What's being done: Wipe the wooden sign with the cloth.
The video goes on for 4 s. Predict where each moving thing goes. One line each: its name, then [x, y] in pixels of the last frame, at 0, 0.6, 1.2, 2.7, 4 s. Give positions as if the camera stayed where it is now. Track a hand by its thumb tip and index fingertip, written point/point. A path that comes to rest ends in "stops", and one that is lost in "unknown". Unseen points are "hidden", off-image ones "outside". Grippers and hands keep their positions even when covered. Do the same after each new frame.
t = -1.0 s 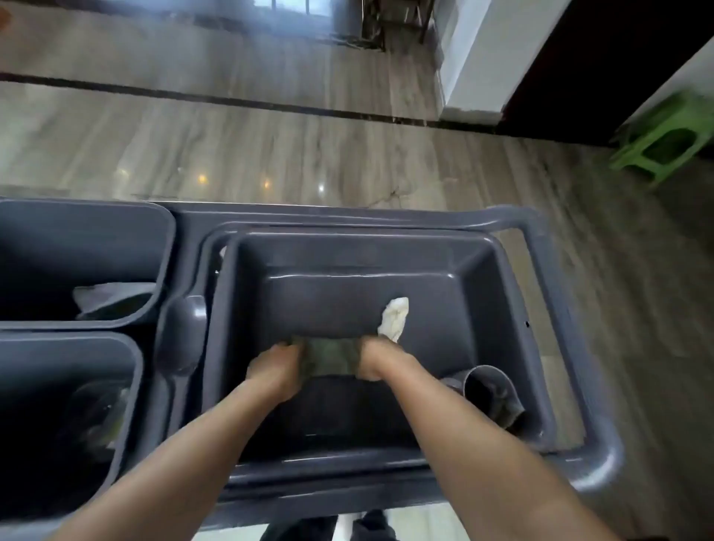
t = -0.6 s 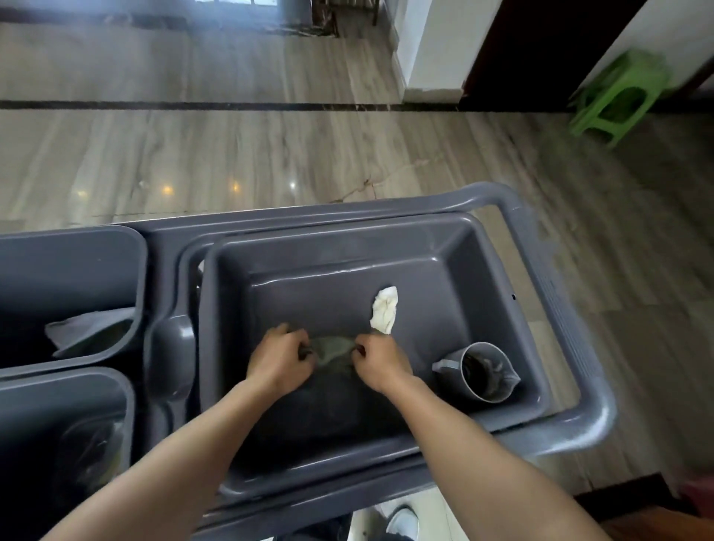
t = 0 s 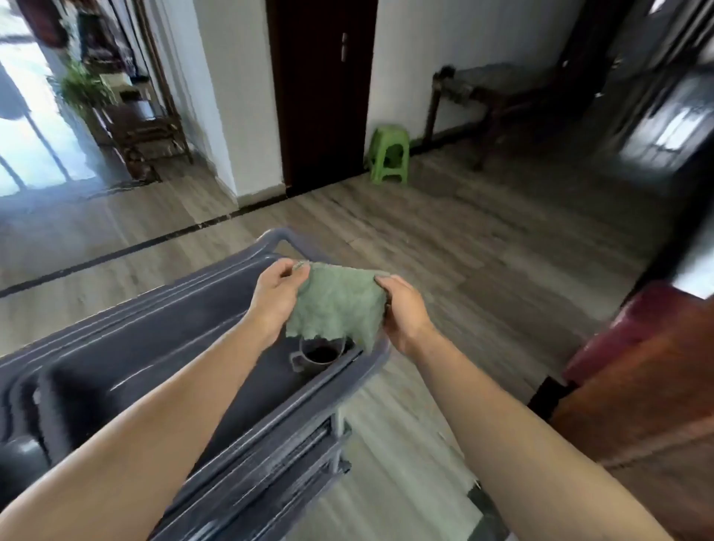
green cleaning cloth: [338, 305] outside outside hidden hidden
left hand: [307, 267]/[312, 276] outside outside unknown
right hand: [373, 282]/[369, 287] outside unknown

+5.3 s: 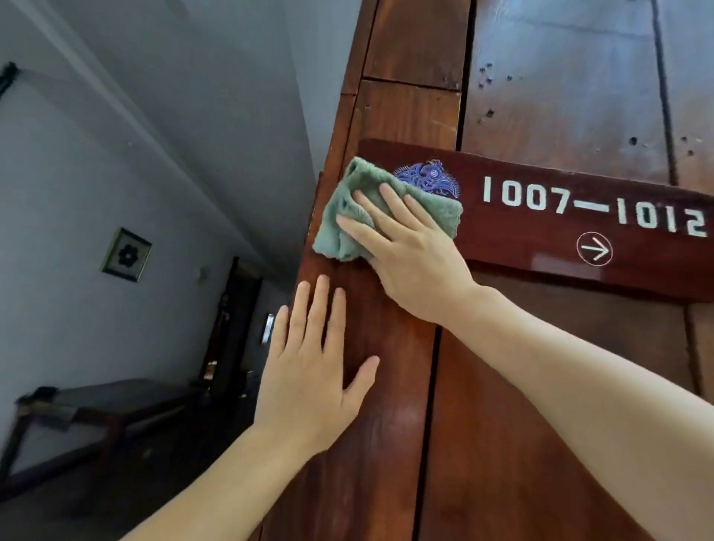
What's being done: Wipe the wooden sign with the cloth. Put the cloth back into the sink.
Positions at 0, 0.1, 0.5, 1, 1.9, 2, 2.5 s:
green cleaning cloth: [382, 212] [404, 245] outside hidden hidden hidden hidden
left hand: [372, 352]/[337, 293] [364, 370]/[335, 319] [364, 540]/[368, 536] unknown
right hand: [372, 247]/[348, 215] [414, 277]/[363, 257] outside/[350, 531] unknown

